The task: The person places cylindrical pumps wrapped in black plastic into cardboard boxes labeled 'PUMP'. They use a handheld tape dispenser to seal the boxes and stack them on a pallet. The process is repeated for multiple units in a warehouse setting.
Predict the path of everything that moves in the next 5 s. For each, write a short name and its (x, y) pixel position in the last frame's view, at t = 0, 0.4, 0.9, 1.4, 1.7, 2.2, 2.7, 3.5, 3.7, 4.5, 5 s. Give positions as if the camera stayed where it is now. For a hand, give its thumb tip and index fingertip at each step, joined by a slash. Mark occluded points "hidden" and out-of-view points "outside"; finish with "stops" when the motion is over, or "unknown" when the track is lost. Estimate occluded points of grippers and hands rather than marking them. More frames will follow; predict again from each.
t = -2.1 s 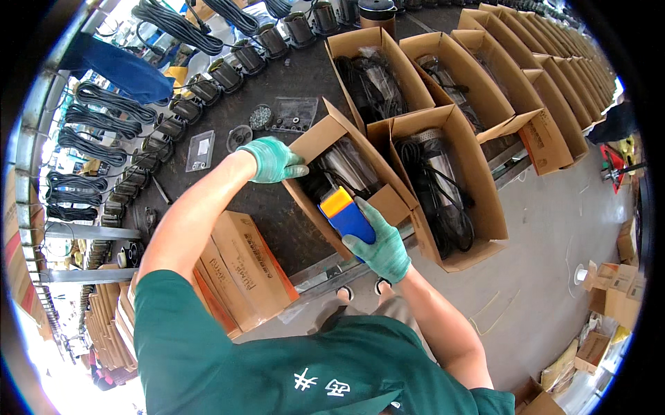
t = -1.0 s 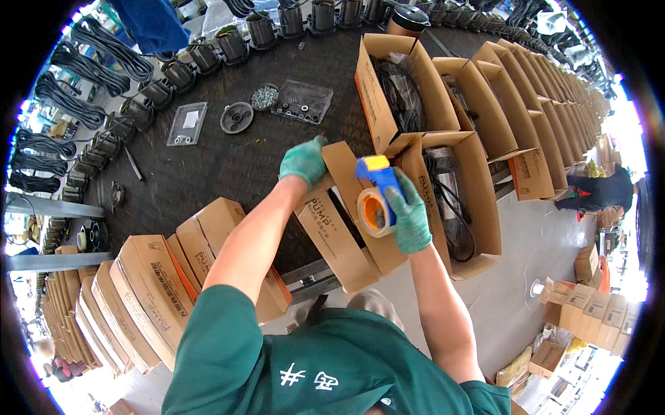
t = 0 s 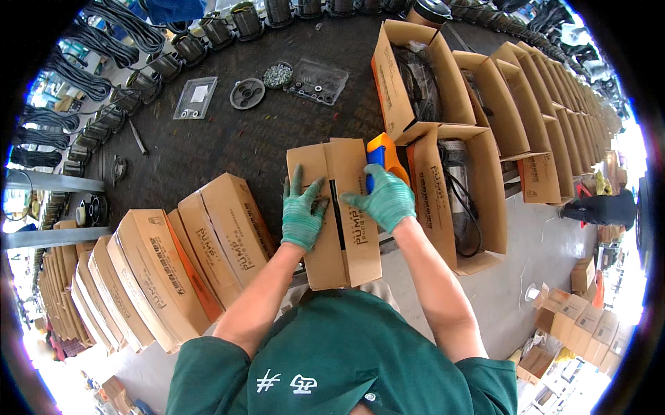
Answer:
blue and orange tape dispenser: (383, 161) (386, 161) (401, 165) (372, 250) (371, 250) (366, 250) (367, 246) (388, 313) (383, 302) (395, 275) (480, 245)
cardboard pump box: (335, 213) (347, 215) (354, 220) (352, 217) (346, 215) (346, 215) (346, 215) (346, 215) (349, 210) (302, 226) (357, 225)
cardboard pump box: (459, 197) (459, 197) (459, 197) (459, 197) (459, 197) (459, 197) (459, 197) (459, 197) (459, 197) (459, 197) (446, 188)
left hand: (320, 201)/(321, 180) (329, 194)/(327, 171) (336, 174)/(339, 155) (335, 173)/(337, 150) (325, 187)/(325, 174) (357, 217)/(364, 220) (324, 138)/(322, 136) (356, 294)/(383, 285) (377, 296)/(400, 281) (315, 176)/(310, 167) (402, 133)/(394, 136)
right hand: (347, 199)/(371, 173) (357, 205)/(372, 175) (387, 190)/(390, 177) (367, 275)/(386, 239) (367, 275)/(383, 241) (362, 274)/(379, 241) (363, 265)/(379, 237) (383, 328)/(399, 303) (362, 303)/(370, 285) (380, 293)/(391, 275) (458, 248)/(469, 237)

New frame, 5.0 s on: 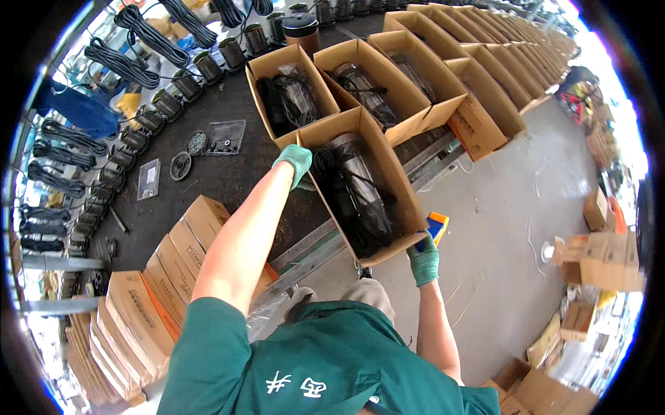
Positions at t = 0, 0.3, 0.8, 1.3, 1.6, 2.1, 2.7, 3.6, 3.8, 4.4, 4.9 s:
blue and orange tape dispenser: (433, 229) (433, 206) (382, 226) (384, 212) (386, 212) (386, 214) (378, 207) (358, 201) (351, 199) (336, 184) (351, 178)
cardboard pump box: (359, 187) (355, 208) (296, 228) (302, 227) (304, 225) (303, 229) (305, 232) (315, 226) (315, 225) (317, 228) (329, 228)
left hand: (303, 153)/(301, 158) (289, 218)/(291, 205) (232, 206)/(214, 178) (269, 199)/(263, 204) (278, 209)/(273, 221) (273, 198)/(265, 214) (293, 163)/(277, 179) (249, 196)/(256, 190) (263, 190)/(257, 183) (275, 181)/(271, 176) (285, 179)/(278, 174)
right hand: (409, 242)/(418, 226) (416, 231)/(415, 219) (370, 267)/(367, 240) (352, 252)/(365, 229) (354, 253)/(367, 227) (353, 256)/(367, 233) (354, 246)/(361, 221) (356, 249)/(344, 218) (353, 243)/(341, 209) (338, 232)/(318, 198) (348, 202)/(353, 174)

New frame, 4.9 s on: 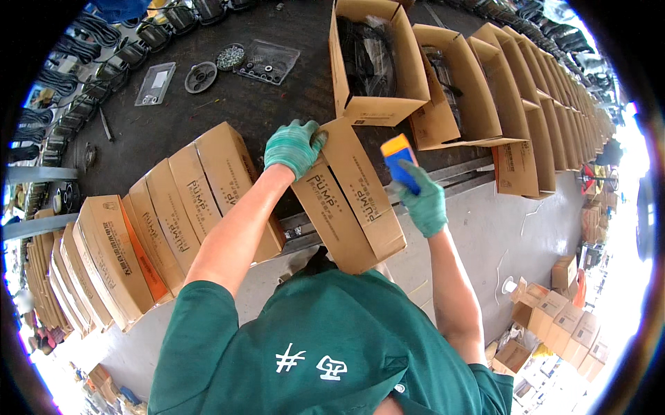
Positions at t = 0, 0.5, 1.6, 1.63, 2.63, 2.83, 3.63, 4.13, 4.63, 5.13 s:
blue and orange tape dispenser: (401, 164) (367, 225) (366, 223) (367, 222) (407, 303) (399, 295) (391, 273) (395, 260) (401, 245) (407, 225)
cardboard pump box: (345, 197) (341, 195) (335, 191) (335, 191) (335, 191) (335, 191) (330, 187) (335, 194) (371, 213) (213, 191)
left hand: (324, 135)/(314, 124) (323, 136)/(318, 122) (347, 185)/(352, 186) (338, 168)/(343, 169) (352, 223)/(371, 214) (357, 270)/(381, 261) (384, 270)/(403, 257) (316, 124)/(303, 129) (303, 132)/(297, 130) (200, 112)/(186, 91)
right hand: (390, 188)/(403, 160) (366, 247)/(381, 216) (367, 244)/(378, 216) (367, 242)/(378, 215) (406, 315)/(415, 295) (397, 308)/(409, 286) (377, 285)/(376, 275) (370, 250)/(365, 243) (423, 267)/(414, 254) (396, 244)/(398, 242)

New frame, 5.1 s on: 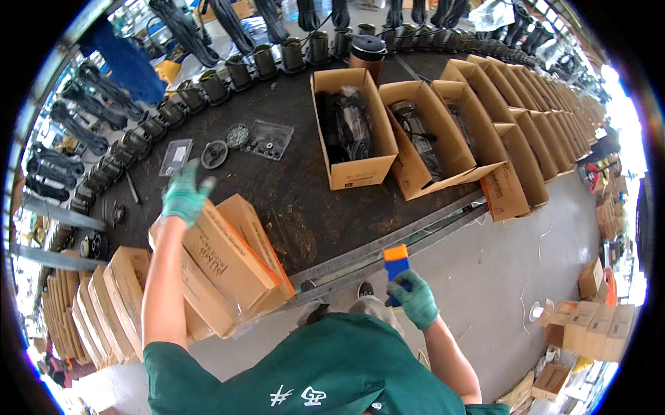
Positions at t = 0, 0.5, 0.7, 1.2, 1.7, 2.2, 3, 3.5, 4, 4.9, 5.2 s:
blue and orange tape dispenser: (397, 268) (437, 266) (444, 251) (400, 244) (378, 235) (375, 234) (404, 210) (408, 213) (403, 222) (396, 223) (390, 219)
cardboard pump box: (352, 127) (352, 124) (364, 138) (374, 196) (362, 204) (356, 208) (351, 214) (359, 213) stops
left hand: (213, 186)/(200, 167) (349, 173)/(334, 166) (373, 198)/(356, 195) (360, 238)/(358, 221) (341, 167)/(327, 178) (339, 160)/(328, 182) (343, 171)/(323, 172) (347, 183)/(341, 165) (354, 184)/(353, 169) (369, 189)/(374, 195) (326, 146)/(318, 144)
right hand: (388, 286)/(391, 284) (431, 279)/(431, 278) (441, 272)/(443, 252) (401, 268)/(408, 224) (378, 256)/(387, 215) (375, 254)/(384, 217) (399, 230)/(410, 196) (407, 221)/(411, 196) (407, 231)/(407, 206) (398, 236)/(400, 212) (390, 226)/(394, 208)

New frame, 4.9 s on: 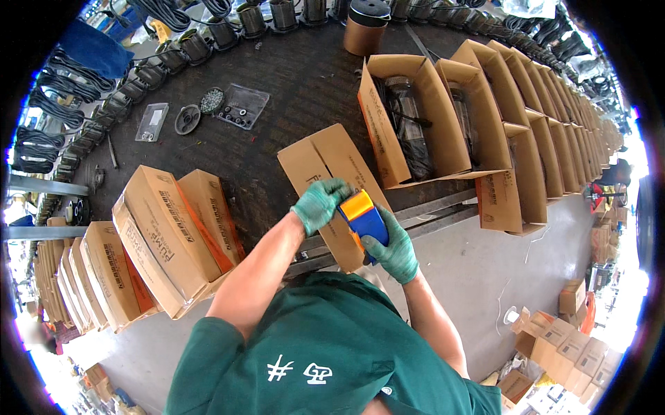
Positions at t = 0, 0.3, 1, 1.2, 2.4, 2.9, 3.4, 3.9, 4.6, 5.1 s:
blue and orange tape dispenser: (364, 221) (358, 215) (412, 306) (400, 296) (423, 251) (459, 231) (410, 214) (405, 210) (405, 209) (441, 185)
cardboard pump box: (410, 119) (410, 119) (410, 119) (410, 119) (410, 119) (411, 134) (415, 177) (393, 174) (394, 182) (393, 183)
left hand: (341, 176)/(348, 182) (306, 118)/(299, 114) (361, 218)/(375, 203) (365, 275)/(383, 263) (381, 184)/(388, 153) (402, 205)/(386, 200) (358, 140)/(353, 119) (373, 134)/(354, 148) (406, 121)/(375, 120) (378, 147)/(367, 134)
right hand: (362, 238)/(372, 208) (355, 226)/(367, 202) (410, 316)/(417, 294) (396, 306)/(407, 285) (409, 264)/(410, 254) (453, 250)/(457, 229) (413, 240)/(418, 202) (404, 232)/(412, 196) (403, 234)/(411, 197) (439, 199)/(448, 169)

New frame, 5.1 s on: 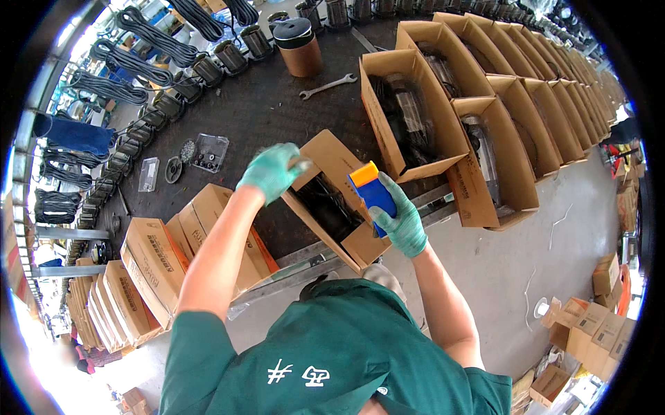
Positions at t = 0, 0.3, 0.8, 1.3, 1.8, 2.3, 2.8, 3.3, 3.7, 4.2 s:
blue and orange tape dispenser: (373, 194) (378, 192) (382, 202) (366, 210) (371, 210) (371, 212) (363, 211) (371, 224) (408, 277) (429, 228)
cardboard pump box: (335, 200) (336, 197) (342, 199) stops
left hand: (307, 170)/(299, 160) (330, 172)/(330, 151) (327, 183)/(338, 166) (330, 176)/(341, 161) (322, 152)/(324, 132) (345, 181)/(349, 191) (297, 124)/(297, 125) (307, 141)/(302, 130) (388, 253)/(408, 227) (370, 185)/(374, 168)
right hand: (371, 210)/(381, 174) (380, 201)/(390, 170) (386, 205)/(394, 179) (367, 219)/(377, 192) (372, 222)/(381, 197) (370, 222)/(381, 194) (363, 220)/(373, 195) (372, 234)/(383, 209) (406, 288)/(416, 262) (405, 247)/(414, 228)

